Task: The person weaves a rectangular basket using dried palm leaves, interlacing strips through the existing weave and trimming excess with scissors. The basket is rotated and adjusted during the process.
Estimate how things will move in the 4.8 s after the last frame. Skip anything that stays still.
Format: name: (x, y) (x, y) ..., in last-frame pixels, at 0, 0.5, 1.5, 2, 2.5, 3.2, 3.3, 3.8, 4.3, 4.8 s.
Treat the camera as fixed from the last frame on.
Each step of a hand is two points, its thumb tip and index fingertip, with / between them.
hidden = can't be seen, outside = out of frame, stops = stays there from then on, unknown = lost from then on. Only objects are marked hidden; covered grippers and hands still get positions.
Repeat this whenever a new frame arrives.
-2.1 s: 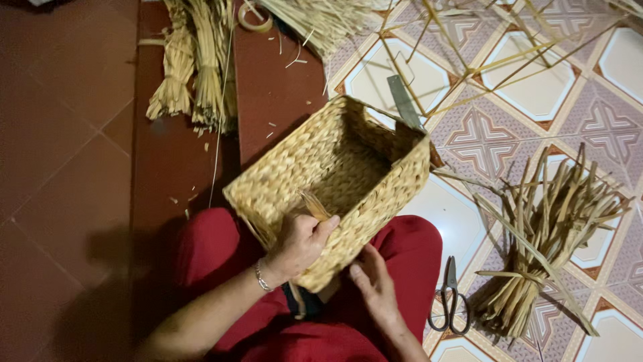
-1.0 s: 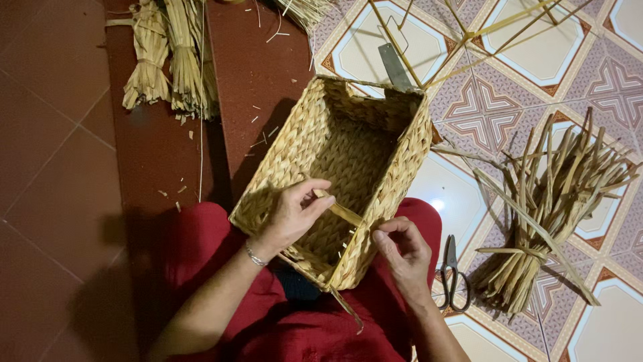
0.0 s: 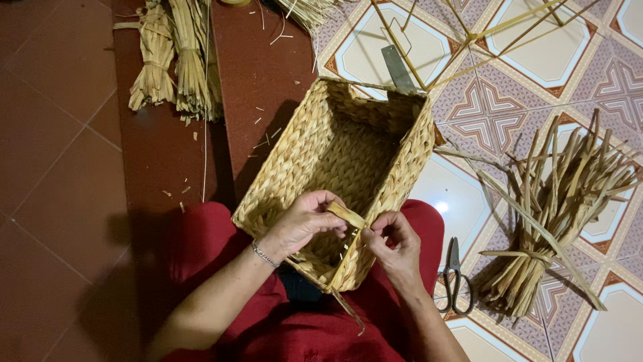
short dried leaf strip: (345, 213) (344, 215) (354, 217) (370, 248) (364, 242) (337, 226) (324, 216) (327, 216) (338, 222) (342, 223)
left hand: (342, 218)/(344, 208) (348, 227)/(350, 215) (351, 225)/(353, 214) (361, 245)/(358, 225) (354, 241)/(354, 233) (349, 224)/(350, 224) (343, 220)/(348, 219) (329, 213)/(300, 165) (324, 220)/(331, 218) (342, 233)/(340, 217)
right hand: (367, 231)/(375, 229) (367, 230)/(376, 228) (373, 241)/(372, 243) (389, 272)/(384, 255) (368, 253)/(376, 264) (378, 235)/(366, 236) (371, 229)/(363, 212) (355, 228)/(357, 222) (354, 245)/(361, 206) (357, 244)/(365, 207)

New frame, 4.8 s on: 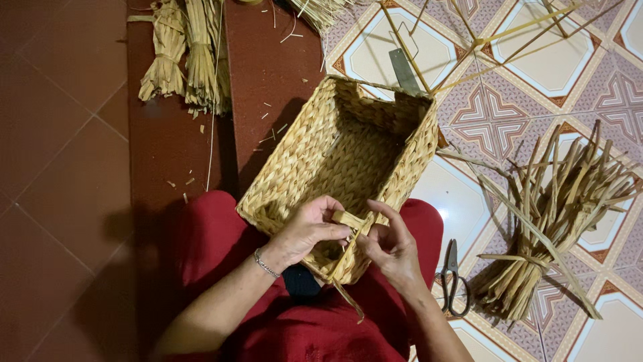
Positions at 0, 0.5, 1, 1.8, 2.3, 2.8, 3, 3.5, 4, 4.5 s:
short dried leaf strip: (348, 219) (351, 219) (353, 221) (360, 242) (367, 248) (359, 247) (335, 225) (336, 220) (350, 231) (348, 231)
left hand: (347, 229)/(345, 213) (353, 232)/(353, 220) (353, 231)/(356, 221) (359, 252)/(357, 224) (351, 245)/(348, 251) (354, 250)/(353, 239) (350, 231)/(347, 232) (344, 229)/(343, 216) (330, 227)/(341, 217) (346, 229)/(355, 222)
right hand: (361, 240)/(371, 204) (362, 241)/(367, 234) (366, 242)/(369, 245) (370, 253)/(376, 269) (382, 255)/(386, 273) (364, 256)/(374, 273) (373, 231)/(366, 215) (360, 244)/(358, 213) (364, 246)/(360, 214) (364, 248)/(360, 216)

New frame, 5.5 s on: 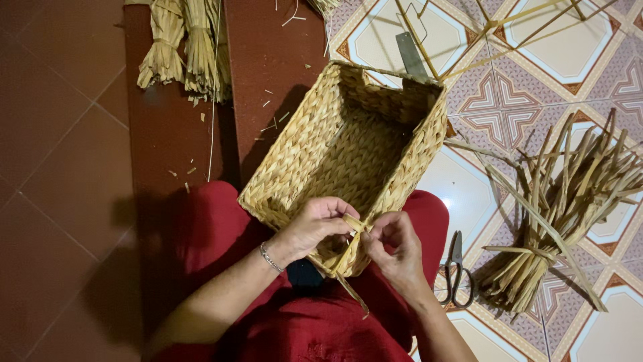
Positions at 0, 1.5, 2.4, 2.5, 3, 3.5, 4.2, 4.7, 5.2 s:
short dried leaf strip: (353, 222) (363, 239) (364, 246) (360, 242) (343, 223) (350, 231) (352, 229) (342, 223) (339, 221)
left hand: (350, 226)/(356, 217) (356, 241)/(353, 234) (358, 243)/(360, 230) (360, 231)/(357, 227) (348, 229)/(354, 213) (343, 219)/(348, 206) (343, 222)/(348, 217) (347, 244)/(339, 244) (335, 242)/(334, 237)
right hand: (366, 235)/(376, 226) (372, 251)/(372, 265) (369, 262)/(375, 267) (382, 244)/(382, 256) (364, 238)/(363, 229) (369, 238)/(372, 221) (358, 245)/(369, 241) (358, 240)/(357, 227) (358, 237)/(357, 227)

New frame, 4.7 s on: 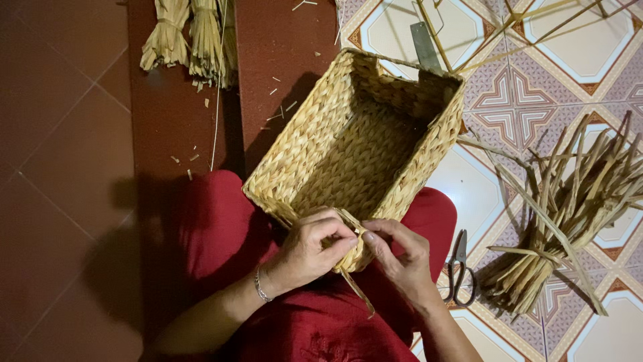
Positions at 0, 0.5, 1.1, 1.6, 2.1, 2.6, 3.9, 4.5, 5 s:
short dried leaf strip: (350, 220) (347, 218) (363, 231) (362, 231) (362, 230) (363, 230) (361, 233) (362, 236) (357, 242)
long dried leaf strip: (555, 231) (555, 231) (555, 231) (555, 231) (555, 231) (555, 231) (555, 231) (555, 231) (569, 240)
left hand: (354, 242)/(346, 242) (343, 239)/(342, 234) (351, 225)/(357, 223) (356, 231)/(362, 222) (356, 233)/(360, 221) (356, 238)/(355, 232) (361, 242)/(360, 222) (355, 240)/(354, 234) (343, 242)/(340, 237)
right hand: (365, 238)/(365, 224) (366, 235)/(366, 224) (364, 247)/(369, 227) (365, 245)/(374, 223) (364, 245)/(367, 244) (366, 247)/(370, 237) (370, 241)/(370, 250) (365, 243)/(374, 258) (512, 170)/(519, 164)

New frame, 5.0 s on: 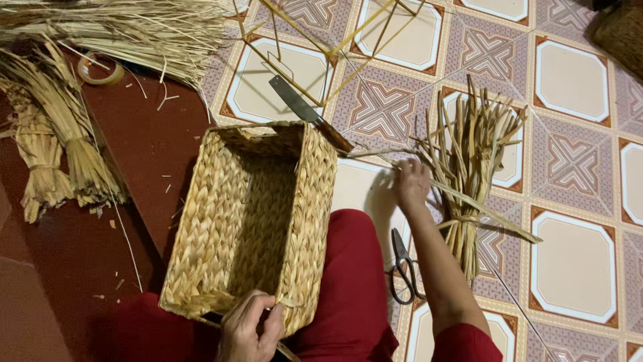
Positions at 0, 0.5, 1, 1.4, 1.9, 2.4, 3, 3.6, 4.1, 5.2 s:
rectangular woven basket: (253, 225) (255, 226) (244, 227) (250, 230) (249, 230) (254, 227) (252, 229) (253, 228) (254, 229) (244, 234)
long dried leaf strip: (468, 200) (415, 210) (378, 265) (361, 274) (388, 278) (384, 287) (383, 290) (385, 286) (383, 282) (343, 281)
left hand: (277, 307)/(272, 304) (267, 284)/(265, 274) (294, 275)/(294, 267) (262, 268)/(272, 266) (269, 278)/(274, 266) (282, 284)/(287, 280) (282, 284)/(288, 276) (284, 286)/(289, 277) (282, 284)/(286, 274) (276, 299)/(270, 274)
right hand: (399, 168)/(401, 161) (403, 209)/(405, 208) (371, 274)/(369, 273) (354, 278)/(352, 286) (320, 275)/(317, 272) (308, 278)/(308, 277) (298, 282)/(305, 284) (296, 285)/(301, 286) (299, 283)/(305, 285) (336, 290)/(344, 287)

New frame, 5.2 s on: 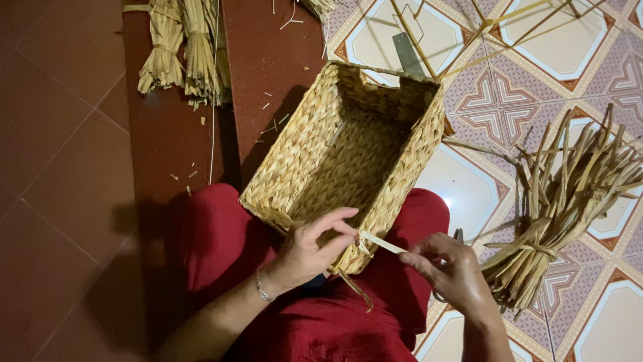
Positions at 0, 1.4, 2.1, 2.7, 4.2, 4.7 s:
long dried leaf strip: (400, 251) (314, 266) (301, 235) (174, 161) (362, 240) (362, 227)
left hand: (351, 237)/(355, 212) (329, 219)/(345, 238) (305, 203)/(321, 209) (162, 160)/(174, 154) (339, 225)/(344, 219) (342, 228)/(352, 218)
right hand: (404, 255)/(410, 256) (353, 248)/(359, 237) (366, 235)/(366, 233) (363, 233)/(365, 226) (373, 248)/(373, 238) (362, 242)/(363, 234)

